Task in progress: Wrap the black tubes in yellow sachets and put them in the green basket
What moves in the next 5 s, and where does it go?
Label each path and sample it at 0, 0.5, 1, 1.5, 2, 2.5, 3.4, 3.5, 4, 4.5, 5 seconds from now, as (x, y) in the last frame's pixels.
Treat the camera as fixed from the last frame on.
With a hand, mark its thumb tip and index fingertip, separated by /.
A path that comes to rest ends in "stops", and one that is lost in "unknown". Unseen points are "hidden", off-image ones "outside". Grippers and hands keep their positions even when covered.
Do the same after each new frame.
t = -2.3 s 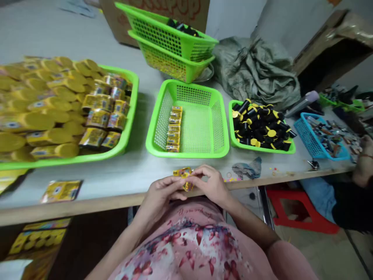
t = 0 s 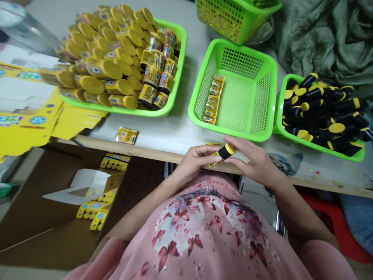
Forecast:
yellow printed sachet: (214, 160) (218, 164) (222, 158) (222, 160) (220, 152) (216, 154) (219, 75) (221, 72) stops
black tube with yellow cap: (226, 151) (224, 158) (224, 151) (225, 154) (221, 149) (222, 154) hidden hidden hidden hidden hidden
yellow printed sachet: hidden hidden hidden hidden hidden hidden hidden hidden (211, 149) (221, 145) (222, 153)
left hand: (223, 160)/(222, 152) (225, 160)/(227, 157) (226, 156)/(226, 146) (224, 156)/(229, 154) (224, 154)/(224, 146) (223, 161)/(221, 142) (201, 146)/(202, 141) (202, 145)/(202, 140) (204, 143)/(203, 140) (223, 145)/(218, 151) (223, 152)/(217, 150)
right hand: (227, 161)/(221, 139) (230, 162)/(222, 148) (220, 164)/(232, 143) (223, 166)/(231, 141) (223, 160)/(221, 143) (231, 159)/(214, 152) (223, 73)/(222, 70) (230, 66)/(228, 64) (219, 153)/(212, 150) (229, 151)/(226, 142) (285, 119)/(291, 117)

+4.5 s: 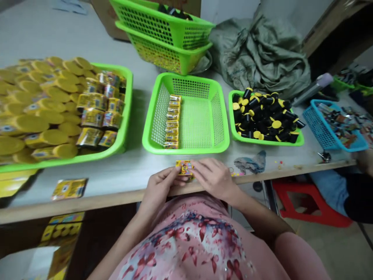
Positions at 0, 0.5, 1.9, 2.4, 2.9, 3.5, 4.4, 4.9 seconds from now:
yellow printed sachet: (185, 168) (189, 175) (186, 183) (185, 188) (186, 176) (182, 174) (187, 183) (182, 179)
black tube with yellow cap: hidden hidden (195, 176) (191, 180) (190, 173) (185, 170) (188, 176) (186, 178)
left hand: (185, 167)/(185, 174) (187, 175)/(184, 174) (194, 181)/(191, 174) (188, 179)/(195, 178) (191, 181)/(184, 170) (191, 176)/(182, 162) (190, 178)/(190, 175) (190, 184)/(185, 164)
right hand: (194, 171)/(190, 163) (242, 125)/(247, 123) (200, 179)/(186, 172) (198, 183)/(187, 174) (192, 176)/(189, 168) (183, 185)/(180, 161) (190, 187)/(183, 171) (192, 187)/(171, 177)

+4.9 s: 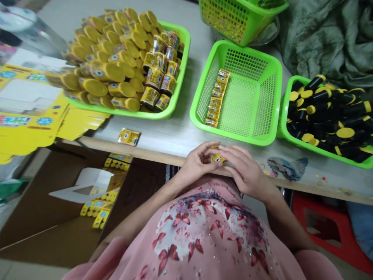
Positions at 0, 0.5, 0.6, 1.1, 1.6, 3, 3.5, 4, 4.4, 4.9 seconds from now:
yellow printed sachet: (218, 158) (225, 125) stops
yellow printed sachet: hidden hidden hidden (213, 153) (222, 150) (223, 162) (223, 161) (222, 161) (218, 164) (219, 164)
black tube with yellow cap: hidden hidden hidden hidden hidden (240, 151) (235, 154) (232, 155) (229, 156) (224, 157)
left hand: (225, 166)/(222, 145) (205, 150)/(203, 143) (204, 148)/(203, 143) (204, 148)/(203, 144) (222, 149)/(218, 150) (221, 162)/(217, 160) (221, 164)/(219, 160) (223, 163)/(222, 157) (226, 165)/(223, 159) (228, 162)/(227, 156)
right hand: (227, 169)/(214, 154) (229, 128)/(227, 124) (226, 129)/(224, 127) (220, 156)/(214, 153) (242, 149)/(238, 141) (247, 147)/(241, 145) (243, 150)/(236, 148) (238, 152)/(235, 149) (234, 157)/(234, 152) (230, 160)/(227, 156)

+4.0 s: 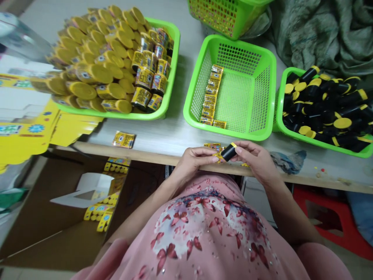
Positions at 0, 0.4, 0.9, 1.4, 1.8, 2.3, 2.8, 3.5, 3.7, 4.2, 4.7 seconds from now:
yellow printed sachet: (219, 158) (215, 162) (216, 162) (218, 160) (218, 150) (219, 167) (222, 153) (222, 116) stops
black tube with yellow cap: (228, 152) (225, 153) (220, 155) (221, 156) (220, 147) (221, 158) (224, 150) hidden hidden hidden hidden
left hand: (220, 160)/(219, 154) (223, 162)/(220, 156) (224, 159)/(223, 153) (225, 164)/(224, 156) (225, 156)/(219, 141) (222, 159)/(222, 160) (228, 161)/(222, 146) (209, 149)/(207, 142) (208, 148)/(207, 143) (203, 144)/(201, 141) (223, 151)/(220, 150)
right hand: (234, 148)/(231, 145) (230, 153)/(231, 148) (227, 156)/(223, 153) (223, 155)/(225, 148) (215, 164)/(221, 142) (220, 171)/(226, 145) (221, 162)/(227, 140) (221, 118)/(220, 116) (222, 117)/(221, 114) (219, 152)/(212, 150) (226, 152)/(223, 144)

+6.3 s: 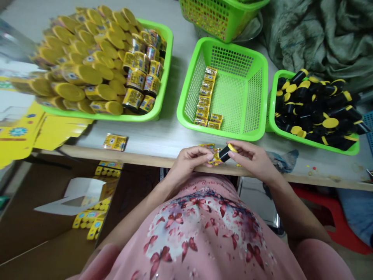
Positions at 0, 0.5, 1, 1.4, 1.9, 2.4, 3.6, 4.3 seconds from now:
yellow printed sachet: (215, 158) (212, 154) (207, 154) (211, 154) (208, 154) (211, 154) (214, 152) (217, 169)
black tube with yellow cap: (227, 152) (222, 150) (221, 150) (222, 150) (220, 150) (221, 150) (218, 148) (219, 161)
left hand: (215, 157)/(212, 157) (219, 161)/(216, 149) (221, 160)/(215, 149) (220, 160)/(215, 148) (219, 158)/(216, 146) (220, 158)/(218, 149) (222, 158)/(215, 149) (222, 164)/(224, 163)
right hand: (229, 153)/(224, 144) (224, 151)/(224, 145) (222, 148)/(224, 148) (222, 152)/(224, 148) (223, 154)/(221, 144) (226, 158)/(223, 141) (212, 165)/(226, 140) (217, 172)/(222, 151)

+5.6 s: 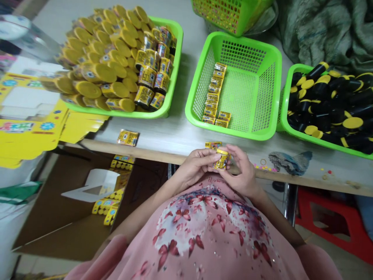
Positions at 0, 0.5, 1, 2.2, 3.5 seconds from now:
yellow printed sachet: (221, 161) (217, 155) (217, 166) (228, 104) hidden
left hand: (224, 157)/(227, 157) (225, 157)/(222, 151) (223, 164)/(219, 161) (208, 150)/(207, 145) (280, 159)/(291, 158)
right hand: (218, 167)/(226, 145) (218, 162)/(219, 145) (217, 168)/(214, 155) (230, 107)/(228, 106) (296, 159)/(295, 154)

